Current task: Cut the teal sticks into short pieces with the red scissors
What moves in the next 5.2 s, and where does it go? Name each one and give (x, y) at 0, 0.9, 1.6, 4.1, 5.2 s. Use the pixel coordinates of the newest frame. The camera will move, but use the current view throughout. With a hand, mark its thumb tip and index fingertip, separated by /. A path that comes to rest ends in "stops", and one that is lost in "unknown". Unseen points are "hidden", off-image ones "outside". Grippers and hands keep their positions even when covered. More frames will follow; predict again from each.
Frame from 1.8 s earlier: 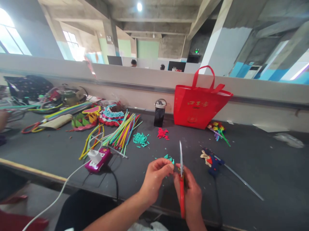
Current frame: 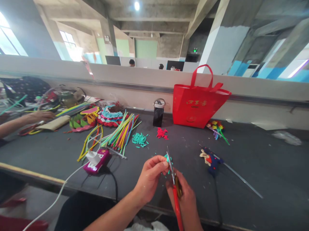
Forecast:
short teal stick piece: hidden hidden hidden (165, 168) (172, 164)
left hand: (169, 163)/(168, 166) (170, 165)/(169, 167) (173, 168)/(173, 171) (163, 172)/(164, 174) (173, 167)/(172, 169)

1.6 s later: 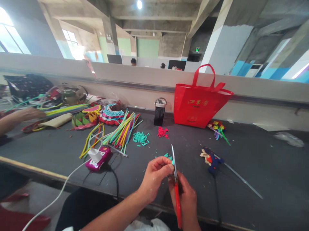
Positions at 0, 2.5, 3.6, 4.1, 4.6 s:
short teal stick piece: hidden (165, 167) (173, 163) stops
left hand: (174, 166)/(173, 169) (163, 170)/(164, 172) (173, 165)/(172, 167) stops

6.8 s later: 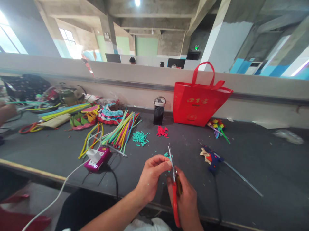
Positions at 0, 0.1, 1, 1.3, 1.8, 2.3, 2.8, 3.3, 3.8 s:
red and yellow scissors: (174, 180) (174, 180) (190, 173) (192, 170) (190, 166) (169, 177) (170, 177) (172, 177) (174, 176)
short teal stick piece: (171, 162) (172, 162) (175, 162) (176, 173) (174, 168) (165, 155) (166, 156) (168, 157) (171, 158)
left hand: (172, 164)/(171, 165) (172, 165)/(171, 166) (175, 168)/(175, 171) (175, 176)/(176, 177) (171, 169)/(171, 174) (165, 157)/(164, 161) (167, 159)/(166, 162) (170, 160)/(169, 163) (172, 162)/(171, 165)
right hand: (170, 180)/(172, 167) (171, 180)/(171, 168) (181, 171)/(182, 162) (180, 168)/(183, 158) (178, 166)/(181, 156) (164, 176)/(167, 163) (167, 178)/(168, 164) stops

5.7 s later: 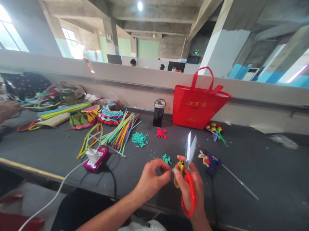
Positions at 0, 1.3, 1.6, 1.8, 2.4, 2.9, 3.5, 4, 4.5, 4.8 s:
red and yellow scissors: (188, 171) (173, 183) (175, 181) (180, 179) (201, 186) (187, 184) (185, 184) (171, 176) (170, 179) (170, 180)
short teal stick piece: (172, 170) (170, 161) (170, 161) (164, 157) hidden hidden hidden hidden hidden hidden
short teal stick piece: hidden hidden hidden hidden hidden hidden (169, 162) (163, 150) stops
left hand: (170, 172)/(171, 175) (171, 165)/(170, 168) (170, 165)/(169, 170) (163, 159)/(162, 164) (142, 141)/(145, 138) (166, 167)/(166, 168) (167, 164)/(168, 165) (165, 154)/(163, 159) stops
right hand: (176, 170)/(178, 159) (168, 180)/(168, 170) (168, 178)/(168, 172) (172, 178)/(174, 171) (187, 183)/(187, 176) (176, 185)/(179, 173) (176, 191)/(178, 175) (166, 180)/(170, 165) (167, 181)/(171, 167) (166, 181)/(169, 169)

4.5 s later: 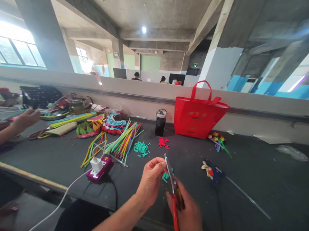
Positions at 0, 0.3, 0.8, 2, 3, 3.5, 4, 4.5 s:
red and yellow scissors: (173, 191) (173, 191) (174, 190) (174, 189) (187, 178) (188, 178) (173, 191) (174, 192)
short teal stick piece: (166, 159) (166, 160) (168, 163) (168, 167) (174, 176) (173, 179) (167, 166) (170, 169)
left hand: (168, 163)/(166, 169) (168, 163)/(167, 169) (170, 165)/(169, 169) (170, 168)/(169, 172) (171, 180)/(172, 186) (174, 184)/(174, 186) (168, 169)/(166, 173) (171, 173)/(168, 174)
right hand: (170, 192)/(174, 178) (169, 193)/(172, 180) (168, 192)/(170, 179) (170, 189)/(171, 177) (176, 177)/(180, 167) (176, 177)/(178, 166) (169, 190)/(172, 177) (170, 189)/(173, 178)

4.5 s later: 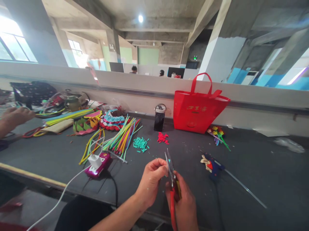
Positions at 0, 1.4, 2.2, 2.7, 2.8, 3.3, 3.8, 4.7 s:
red and yellow scissors: (173, 186) (175, 184) (175, 182) (173, 184) (173, 184) (184, 177) (186, 174) (187, 173)
short teal stick piece: (168, 164) (171, 166) (169, 166) (168, 165) (168, 165) (170, 166) (173, 171) (174, 171)
left hand: (170, 169)/(167, 169) (173, 170)/(171, 172) (167, 165)/(165, 170) (168, 168)/(167, 171) (168, 168)/(167, 171) (169, 167)/(167, 169) (172, 174)/(174, 181) (177, 174)/(174, 175)
right hand: (169, 184)/(172, 173) (172, 183)/(173, 170) (172, 183)/(174, 170) (172, 184)/(173, 171) (172, 184)/(173, 172) (174, 176)/(174, 168) (176, 174)/(176, 164) (178, 173)/(176, 164)

